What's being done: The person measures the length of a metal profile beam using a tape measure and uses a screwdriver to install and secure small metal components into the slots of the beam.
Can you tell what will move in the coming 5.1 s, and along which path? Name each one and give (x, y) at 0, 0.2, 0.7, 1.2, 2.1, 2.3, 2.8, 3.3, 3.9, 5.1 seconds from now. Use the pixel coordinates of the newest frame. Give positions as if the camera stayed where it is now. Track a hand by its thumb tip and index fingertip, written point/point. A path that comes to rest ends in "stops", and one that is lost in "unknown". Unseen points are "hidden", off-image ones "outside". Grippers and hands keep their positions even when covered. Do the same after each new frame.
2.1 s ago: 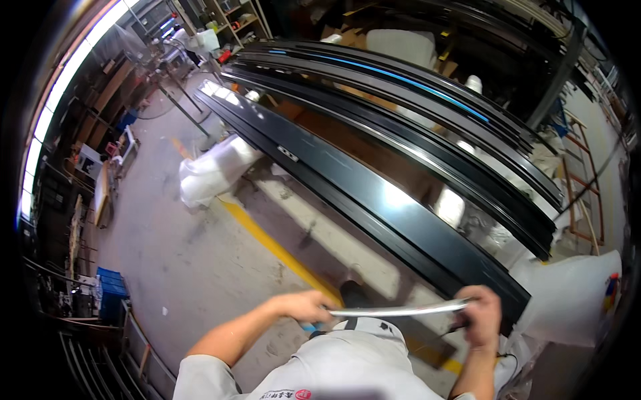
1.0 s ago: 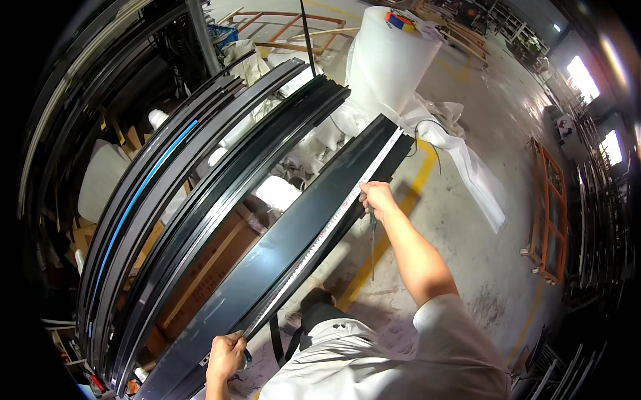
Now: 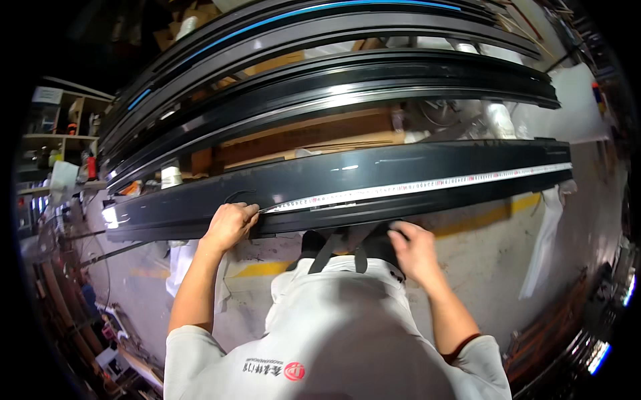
white and blue tape measure: (246, 217) (254, 214) (253, 210) (254, 214) (254, 213) (253, 211) (272, 260) (262, 263) (227, 202) (208, 207)
dark green-handled screwdriver: hidden hidden hidden hidden hidden hidden (423, 260) (354, 277) (467, 254) (338, 205)
left hand: (258, 215)/(251, 217) (262, 213)/(258, 213) (258, 214)/(256, 211) (259, 216)/(256, 213) (258, 217)/(257, 214) (258, 215)/(259, 212) (291, 252)/(303, 250) (279, 254)/(294, 232) (226, 180)/(218, 176) (342, 205)/(340, 205)
right hand: (393, 234)/(396, 226) (362, 220)/(369, 209) (357, 214)/(363, 202) (355, 216)/(357, 204) (357, 216)/(361, 203) (358, 217)/(365, 204) (462, 223)/(445, 208) (353, 247)/(353, 240) (494, 214)/(493, 218) (350, 218)/(357, 184)

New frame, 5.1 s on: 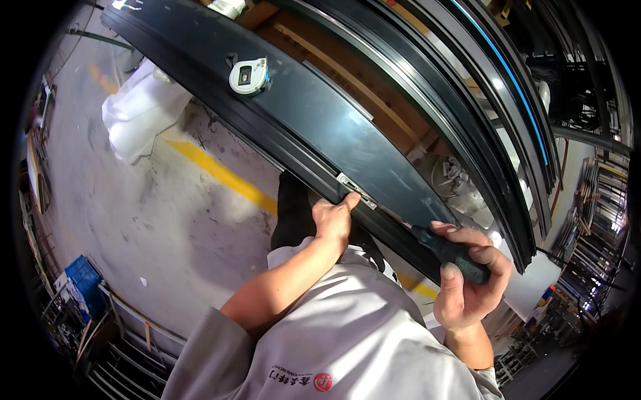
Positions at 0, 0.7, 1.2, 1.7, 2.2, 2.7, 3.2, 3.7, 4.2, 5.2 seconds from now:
dark green-handled screwdriver: (441, 247) (410, 250) (415, 246) (403, 235) (401, 231) (400, 220) (394, 229) (386, 209) (383, 218) (390, 227)
left hand: (358, 195)/(353, 192) (363, 198)/(354, 193) (361, 198)/(358, 198) (347, 197)/(337, 180) (344, 181)/(334, 172) (343, 176)/(336, 171) (343, 172)/(335, 168) (346, 169)/(337, 166) (345, 167)/(336, 162) (346, 164)/(338, 161)
right hand: (446, 269)/(474, 252) (406, 293)/(429, 281) (394, 308)/(453, 244) (398, 272)/(421, 237) (406, 247)/(408, 218) (403, 253)/(405, 220) (395, 246)/(400, 204) (400, 226)/(396, 187) (386, 233)/(386, 196) (384, 234)/(388, 205)

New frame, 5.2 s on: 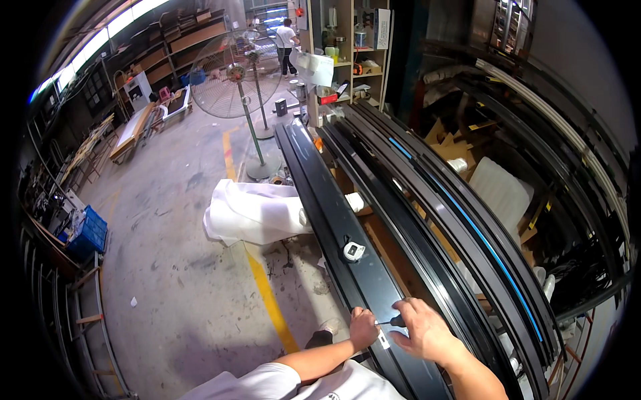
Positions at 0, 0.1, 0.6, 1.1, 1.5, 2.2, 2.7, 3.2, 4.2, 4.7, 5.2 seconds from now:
dark green-handled screwdriver: (397, 321) (395, 325) (392, 323) (396, 325) (420, 332) (415, 338) (421, 335) (409, 338) (403, 335) (403, 334) (397, 332)
left hand: (377, 327)/(373, 323) (377, 327)/(373, 323) (373, 328)/(370, 323) (373, 328)/(371, 323) (373, 328)/(370, 321) (372, 327)/(370, 321) (372, 327)/(369, 321) (372, 326)/(369, 321) (377, 340)/(373, 337) (376, 340)/(374, 336) (368, 338)/(372, 331)
right hand: (393, 325)/(398, 310) (392, 337)/(395, 322) (392, 335)/(390, 317) (395, 336)/(397, 319) (419, 339)/(429, 324) (415, 345)/(424, 332) (420, 342)/(429, 329) (409, 349)/(415, 338) (406, 349)/(409, 332) (409, 344)/(410, 336) (412, 351)/(407, 339)

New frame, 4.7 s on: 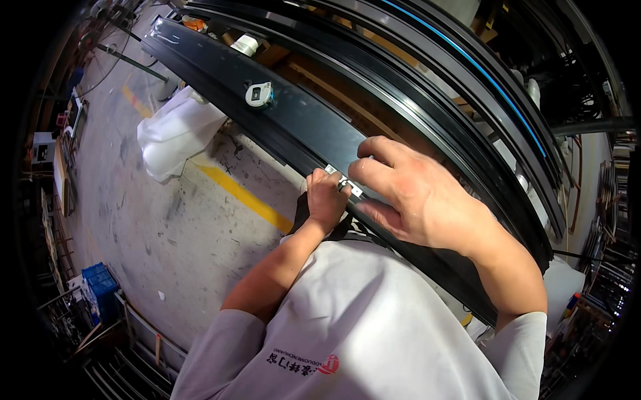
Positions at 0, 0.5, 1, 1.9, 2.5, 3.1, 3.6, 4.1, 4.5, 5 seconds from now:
dark green-handled screwdriver: (355, 182) (347, 182) (365, 177) (357, 179) (372, 179) (359, 173) (358, 182) (348, 178) stops
left hand: (348, 188)/(343, 184) (338, 189)/(337, 179) (345, 190)/(340, 181) (336, 189)/(337, 179) (325, 199)/(341, 184) (328, 200)/(345, 185) (328, 200)/(344, 186) (325, 199)/(338, 186) (326, 197)/(330, 187) (324, 195)/(331, 186)
right hand: (372, 195)/(368, 182) (384, 205)/(366, 188) (369, 192)/(382, 174) (392, 201)/(369, 187) (371, 202)/(373, 165) (369, 210)/(370, 168) (364, 223)/(364, 175) (343, 207)/(361, 167) (336, 207)/(351, 166) (337, 198)/(352, 160)

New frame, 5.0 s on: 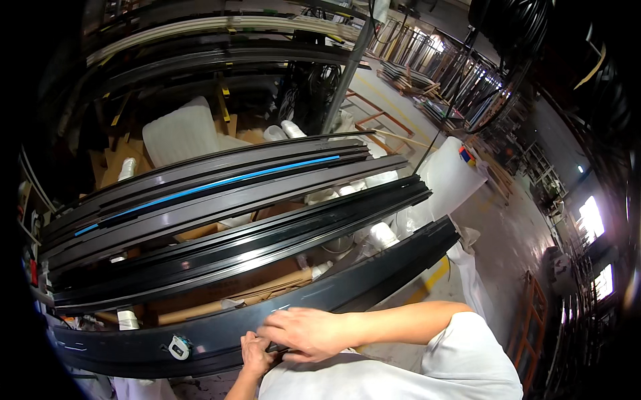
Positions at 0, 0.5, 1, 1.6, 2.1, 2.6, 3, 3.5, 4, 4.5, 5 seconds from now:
dark green-handled screwdriver: (273, 346) (273, 345) (273, 348) hidden hidden (287, 332) (316, 315) (310, 317) hidden hidden hidden
left hand: (277, 353)/(272, 345) (278, 353)/(273, 344) (278, 352)/(274, 341) (279, 352)/(274, 342) (278, 350)/(271, 342) (274, 348)/(270, 335) (283, 351)/(276, 336) (289, 350)/(282, 335) (296, 337)/(283, 327) (288, 342)/(280, 331) (278, 349)/(275, 340)
right hand: (283, 355)/(264, 335) (288, 351)/(270, 335) (280, 355)/(271, 341) (284, 360)/(270, 349) (287, 361)/(273, 349) (293, 339)/(280, 325) (322, 318)/(314, 304) (315, 318)/(308, 305) (302, 346)/(284, 332) (300, 346)/(286, 337) (307, 349)/(296, 345)

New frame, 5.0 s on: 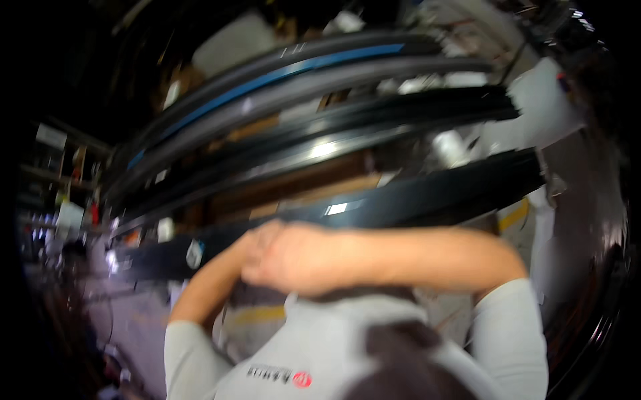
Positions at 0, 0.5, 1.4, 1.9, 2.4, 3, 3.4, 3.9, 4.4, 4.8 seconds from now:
dark green-handled screwdriver: hidden hidden hidden hidden hidden (272, 248) (299, 261) (302, 259) (290, 264) (297, 262)
left hand: (293, 265)/(295, 253) (301, 250)/(305, 242) (319, 246)/(324, 241) (320, 245)/(325, 241) (315, 248)/(323, 246) (311, 246)/(318, 246) (324, 249)/(328, 245) (275, 270)/(280, 262) (223, 261)/(204, 243) (207, 268)/(215, 255)
right hand: (278, 280)/(266, 272) (270, 283)/(271, 265) (275, 278)/(282, 263) (286, 277)/(285, 260) (270, 277)/(280, 266) (282, 285)/(276, 262) (305, 272)/(302, 254) (312, 267)/(307, 245) (299, 272)/(293, 253) (298, 274)/(301, 256)

